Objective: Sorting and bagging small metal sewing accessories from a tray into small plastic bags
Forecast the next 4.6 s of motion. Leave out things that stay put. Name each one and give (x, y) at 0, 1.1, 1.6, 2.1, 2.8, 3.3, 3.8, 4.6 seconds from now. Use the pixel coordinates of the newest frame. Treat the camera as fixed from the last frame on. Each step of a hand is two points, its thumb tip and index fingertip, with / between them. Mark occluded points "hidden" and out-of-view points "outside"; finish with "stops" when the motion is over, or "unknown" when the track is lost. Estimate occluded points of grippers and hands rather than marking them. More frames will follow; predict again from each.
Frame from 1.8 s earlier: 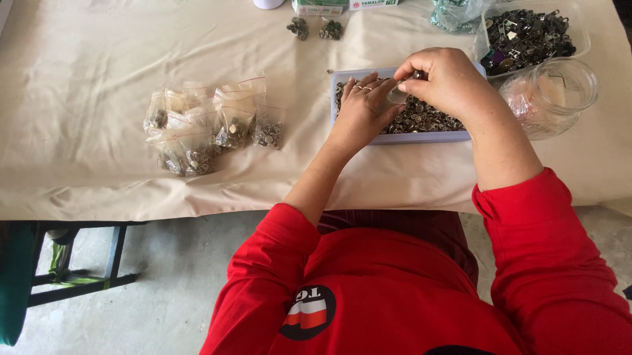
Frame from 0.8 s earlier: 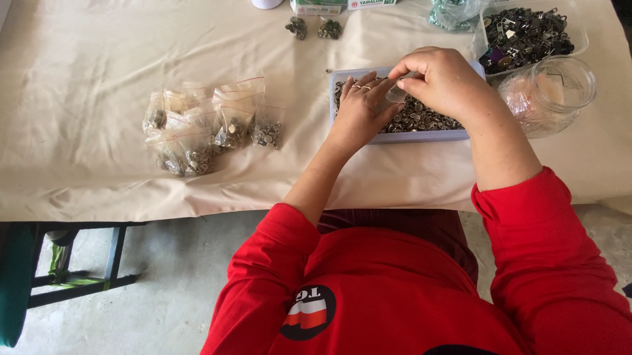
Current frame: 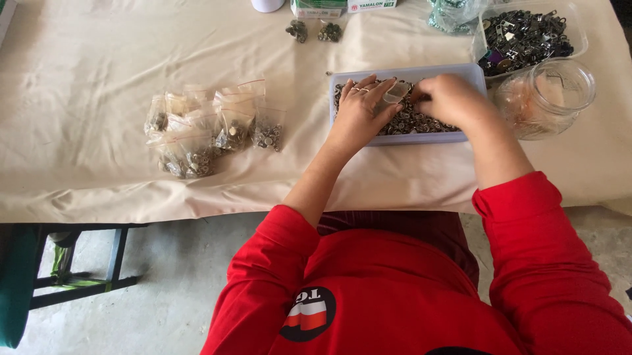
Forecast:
right hand: (422, 108)/(418, 97) (406, 81)/(400, 76) (413, 83)/(400, 78) (404, 121)/(403, 109) (415, 84)/(413, 84) (407, 83)/(404, 81) (408, 123)/(412, 114) (407, 89)/(402, 82)

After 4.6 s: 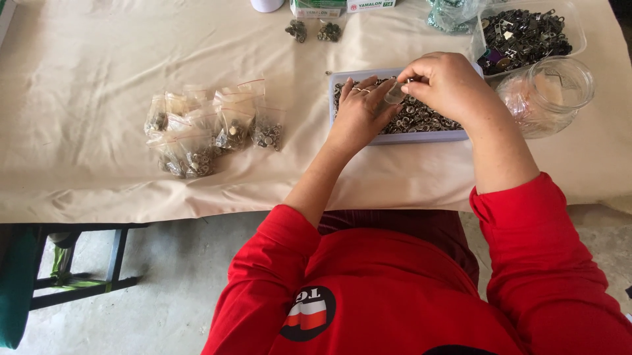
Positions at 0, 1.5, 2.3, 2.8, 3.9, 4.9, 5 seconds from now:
small clear zip bag: (395, 95) (396, 94) (394, 96) (398, 96) (121, 157) (146, 125) (150, 119)
left hand: (398, 109)/(393, 81) (399, 110)/(394, 81) (397, 110)/(393, 81) (405, 116)/(392, 64) (151, 149)/(146, 144) (145, 136)/(115, 111) (147, 131)/(116, 110)
right hand: (406, 88)/(401, 81) (414, 109)/(409, 105) (406, 94)/(397, 84) (411, 90)/(411, 86) (458, 189)/(452, 156) (535, 149)/(538, 138) (574, 110)/(580, 122)

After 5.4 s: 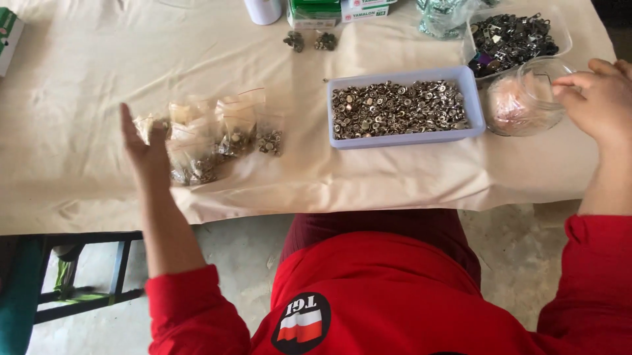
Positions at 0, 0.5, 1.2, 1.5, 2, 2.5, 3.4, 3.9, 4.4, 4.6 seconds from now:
small clear zip bag: hidden (550, 73) (406, 157) (388, 144) (386, 156) (366, 190) (348, 178) (338, 88) (368, 88) (375, 92)
left hand: (157, 130)/(123, 106) (284, 140)/(277, 111) (404, 165)/(418, 152) (384, 147)/(388, 143) (386, 157)/(390, 148) (384, 195)/(392, 177) (358, 193)/(368, 163) (351, 96)/(345, 73) (382, 97)/(372, 72) (383, 104)/(375, 77)
right hand: (557, 87)/(556, 82) (565, 61)/(561, 64) (417, 159)/(418, 146) (424, 145)/(424, 127) (393, 161)/(389, 149) (382, 192)/(378, 192) (332, 106)/(324, 94) (367, 111)/(370, 111) (409, 120)/(403, 106) (410, 110)/(406, 100)

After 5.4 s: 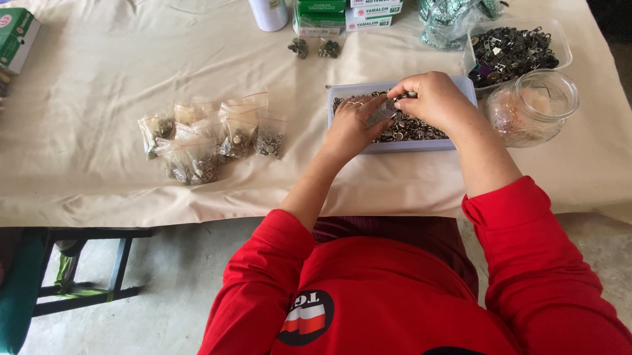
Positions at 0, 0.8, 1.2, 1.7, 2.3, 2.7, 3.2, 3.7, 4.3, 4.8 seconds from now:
right hand: (402, 105)/(395, 98) (397, 108)/(392, 102) (398, 106)/(392, 99) (402, 103)/(394, 96) (403, 105)/(393, 98) (403, 103)/(392, 98) (404, 101)/(394, 100) (412, 127)/(407, 114) (409, 102)/(403, 99) (406, 104)/(400, 103)

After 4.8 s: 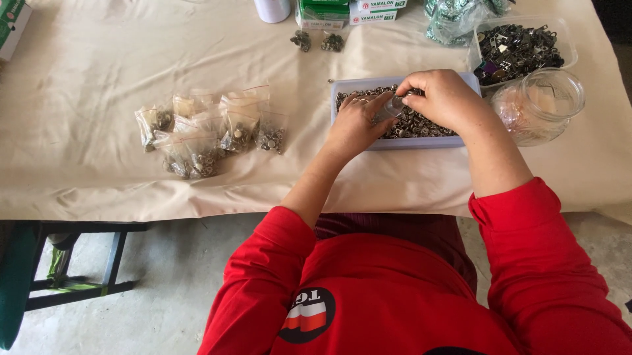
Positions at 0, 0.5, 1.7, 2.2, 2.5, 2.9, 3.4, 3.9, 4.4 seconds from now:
right hand: (410, 100)/(404, 99) (410, 101)/(403, 100) (409, 97)/(393, 95) (409, 98)/(400, 98) (405, 98)/(397, 95) (398, 95)/(393, 93) (400, 132)/(404, 118) (415, 100)/(412, 97) (406, 97)/(402, 94)

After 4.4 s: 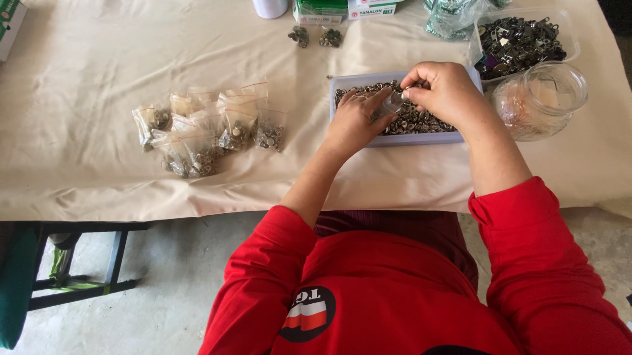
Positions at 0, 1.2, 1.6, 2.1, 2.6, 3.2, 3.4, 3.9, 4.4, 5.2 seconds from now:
right hand: (406, 94)/(402, 90) (406, 96)/(397, 91) (404, 95)/(396, 93) (407, 99)/(390, 88) (410, 96)/(403, 89) (417, 98)/(414, 96) (408, 94)/(404, 90) (402, 96)/(397, 91) stops

